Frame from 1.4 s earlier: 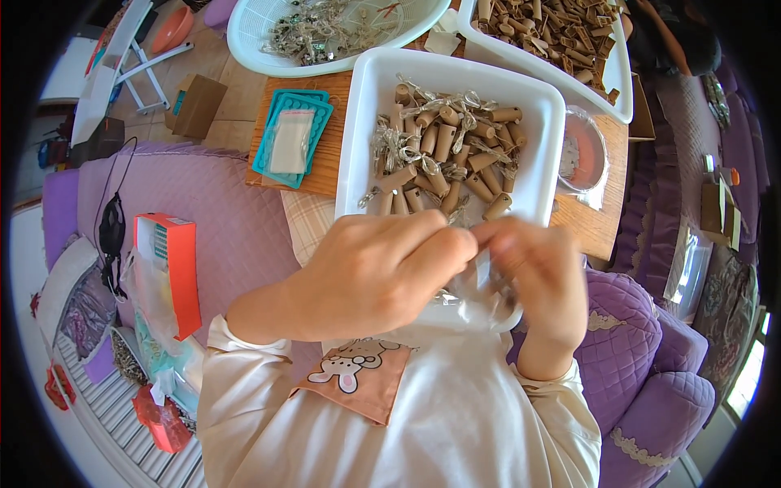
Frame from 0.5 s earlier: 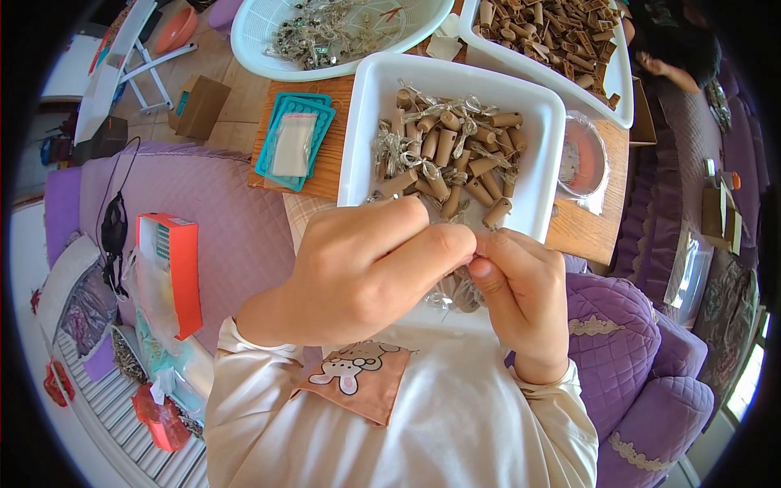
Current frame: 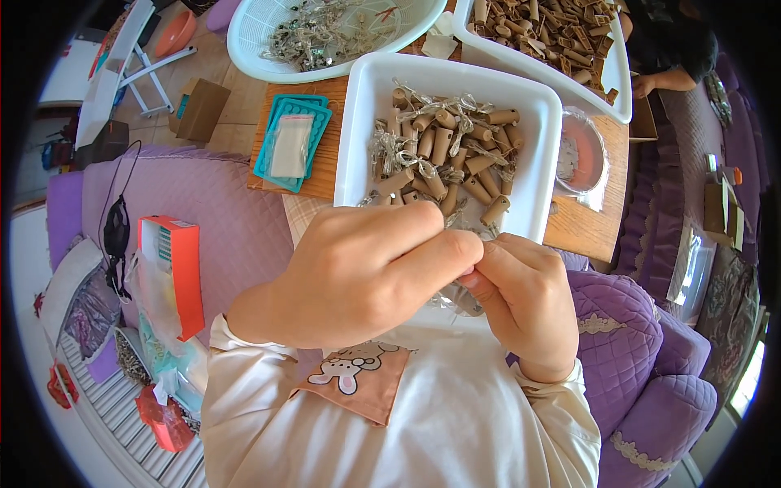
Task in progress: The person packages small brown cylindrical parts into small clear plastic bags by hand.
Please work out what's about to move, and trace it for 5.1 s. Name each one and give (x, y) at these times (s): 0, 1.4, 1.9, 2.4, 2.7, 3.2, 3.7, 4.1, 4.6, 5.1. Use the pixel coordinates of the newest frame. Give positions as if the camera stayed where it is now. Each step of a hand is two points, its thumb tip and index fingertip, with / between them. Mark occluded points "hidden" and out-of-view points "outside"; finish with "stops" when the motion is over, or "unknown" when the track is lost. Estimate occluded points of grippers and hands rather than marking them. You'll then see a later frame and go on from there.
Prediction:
small clear bag with brown cylinder inside: (461, 296) (456, 300) (458, 313) (522, 247) (477, 262) (461, 290) (472, 294) (466, 294) (463, 295) (449, 321)
left hand: (438, 266)/(451, 254) (436, 258)/(448, 250) (439, 258)/(442, 257) (409, 249)/(395, 239) (457, 254)/(455, 231) (463, 253)/(467, 232) (479, 263)/(479, 248) (478, 264)/(486, 245) (466, 257)/(478, 253) (451, 275)/(467, 269)
right hand: (460, 277)/(465, 261) (467, 268)/(455, 256) (454, 270)/(450, 275) (549, 200)/(511, 203) (516, 219)/(468, 207) (463, 268)/(460, 237) (475, 284)/(474, 252) (473, 280)/(468, 250) (465, 279)/(459, 244) (486, 276)/(485, 283)

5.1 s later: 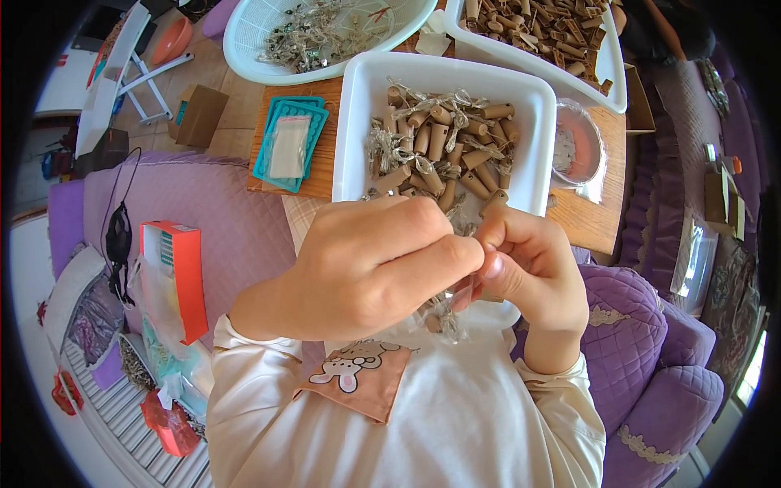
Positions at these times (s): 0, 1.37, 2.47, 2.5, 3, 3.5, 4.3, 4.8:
small clear bag with brown cylinder inside: (447, 310) (476, 268) (514, 227) (509, 229) (468, 257) (451, 273) (473, 315) (484, 346)
left hand: (447, 265)/(463, 256) (473, 257)/(491, 239) (391, 242)/(391, 245) (395, 243)/(397, 246) (461, 240)/(426, 244) (441, 243)/(419, 256) (461, 325)/(447, 276) (456, 376)/(447, 312)
right hand: (481, 262)/(482, 271) (518, 221)/(509, 250) (580, 189)/(567, 219) (571, 190)/(558, 221) (516, 196)/(505, 226) (489, 261)/(457, 235) (482, 340)/(512, 337) (462, 408)/(449, 301)

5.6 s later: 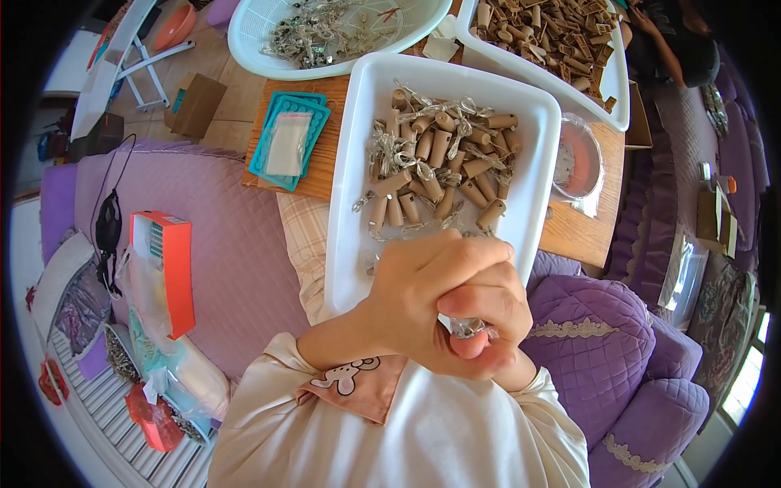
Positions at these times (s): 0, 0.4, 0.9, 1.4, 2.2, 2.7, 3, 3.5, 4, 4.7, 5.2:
small clear bag with brown cylinder inside: (466, 327) (460, 269) hidden hidden hidden hidden hidden hidden hidden hidden hidden
brown cylindrical part with cord: (392, 184) (392, 184) (392, 184) (466, 140) (522, 159) (462, 169) (452, 169) (455, 174) (464, 174) (461, 175) (473, 187)
small clear plastic bag: hidden hidden hidden hidden hidden hidden hidden (294, 138) (280, 139) (401, 194) (414, 193)
left hand: (518, 358)/(495, 255) (407, 223)/(402, 225) (207, 87)/(208, 83) (229, 99)/(228, 88) (465, 195)/(473, 156) (444, 182)/(446, 170) (383, 162)/(372, 144) (289, 149)/(284, 143) (278, 144)/(268, 133) (384, 216)/(369, 194) (402, 217)/(393, 188)
right hand: (478, 353)/(440, 298) (485, 270)/(465, 244) (426, 235)/(424, 217) (466, 146)/(452, 139) (550, 158)/(502, 156) (476, 173)/(455, 165) (461, 182)/(450, 159) (469, 188)/(454, 165) (476, 186)/(461, 163) (454, 197)/(465, 158) (470, 207)/(486, 167)

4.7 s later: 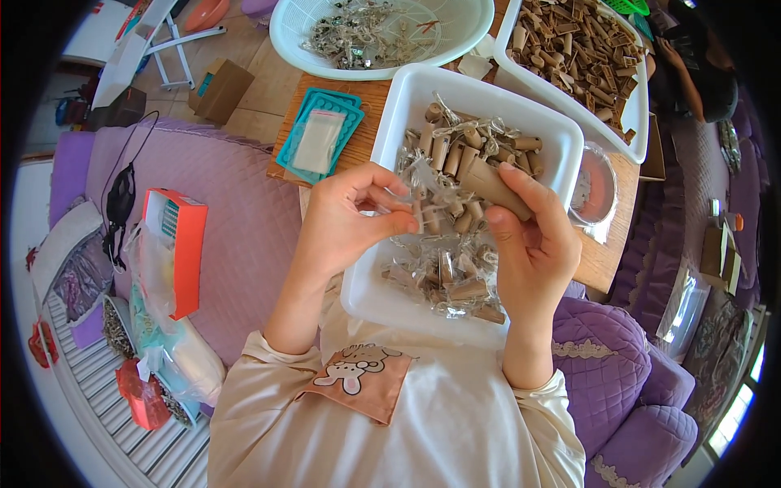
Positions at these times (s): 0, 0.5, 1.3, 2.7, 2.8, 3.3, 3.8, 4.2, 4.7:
brown cylindrical part with cord: (495, 189) (506, 201) (508, 194) (522, 215) (522, 214) (518, 217) (513, 229) (497, 239) (501, 226)
small clear plastic bag: (430, 201) (442, 202) (448, 213) (459, 248) (460, 247) (470, 241) (472, 247) (481, 241) (486, 231)
left hand: (411, 220)/(400, 198) (428, 224)/(423, 195) (447, 231)/(440, 201) (458, 290)/(459, 230) (459, 290)/(460, 228) (465, 278)/(461, 222) (478, 276)/(478, 215) (487, 267)/(491, 210) (491, 264)/(492, 197)
right hand: (482, 209)/(497, 175) (496, 220)/(515, 185) (504, 209)/(519, 178) (538, 243)/(540, 197) (536, 238)/(540, 196) (521, 235)/(535, 197) (513, 243)/(525, 218) (511, 239)/(519, 227) (493, 231)/(506, 215)

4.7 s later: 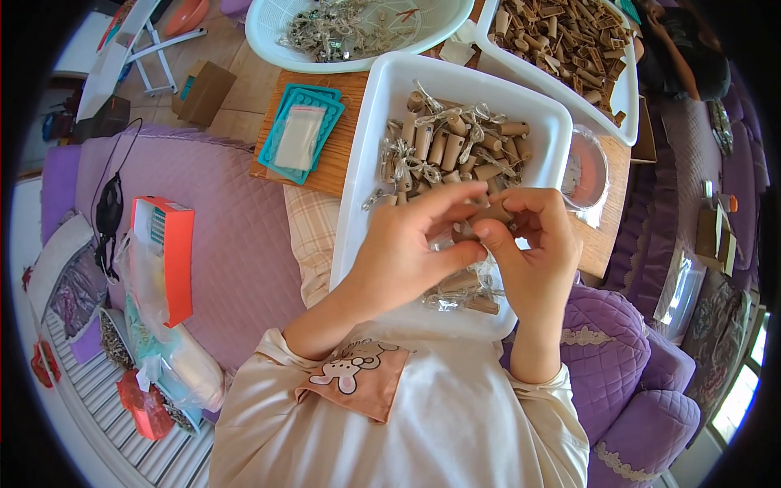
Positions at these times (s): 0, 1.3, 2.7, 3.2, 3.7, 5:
brown cylindrical part with cord: (491, 216) (459, 274) (496, 259) (468, 265) hidden (486, 291)
small clear plastic bag: (476, 222) (459, 274) (496, 250) (466, 269) hidden (500, 290)
left hand: (482, 256)/(481, 186) (465, 235)/(474, 220) (470, 238)/(457, 216) (483, 230)/(482, 217) (476, 240)/(483, 239) (396, 239)/(377, 165)
right hand: (483, 221)/(496, 204) (473, 247)/(472, 220) (526, 213)/(505, 206) (488, 236)/(490, 218) (510, 253)/(496, 261) (563, 252)/(550, 280)

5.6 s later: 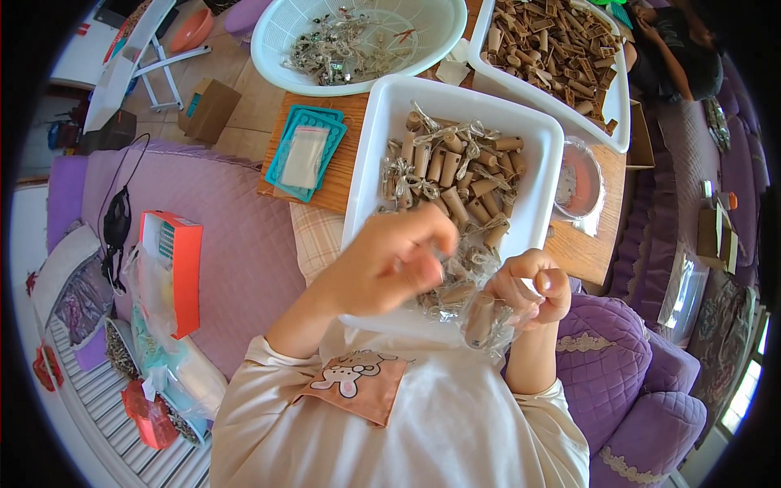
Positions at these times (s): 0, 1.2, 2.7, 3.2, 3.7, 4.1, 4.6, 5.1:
brown cylindrical part with cord: (481, 320) (478, 294) hidden hidden hidden hidden hidden hidden
small clear plastic bag: (493, 316) (483, 296) hidden hidden hidden hidden hidden hidden
brown cylindrical part with cord: hidden hidden (509, 190) (443, 216) (476, 214) (474, 211) (474, 213) (483, 211)
left hand: (449, 260)/(435, 263) (452, 263)/(451, 258) (468, 265)/(468, 242) (415, 223)/(404, 202) (303, 162)/(294, 153) (303, 163)/(286, 167) (302, 160)/(283, 154) (300, 161)/(294, 152)
right hand: (550, 273)/(543, 300) (530, 252)/(506, 280) (529, 193)/(497, 154) (455, 230)/(447, 202) (485, 223)/(476, 199) (482, 220)/(474, 197) (485, 223)/(476, 200) (492, 221)/(482, 197)

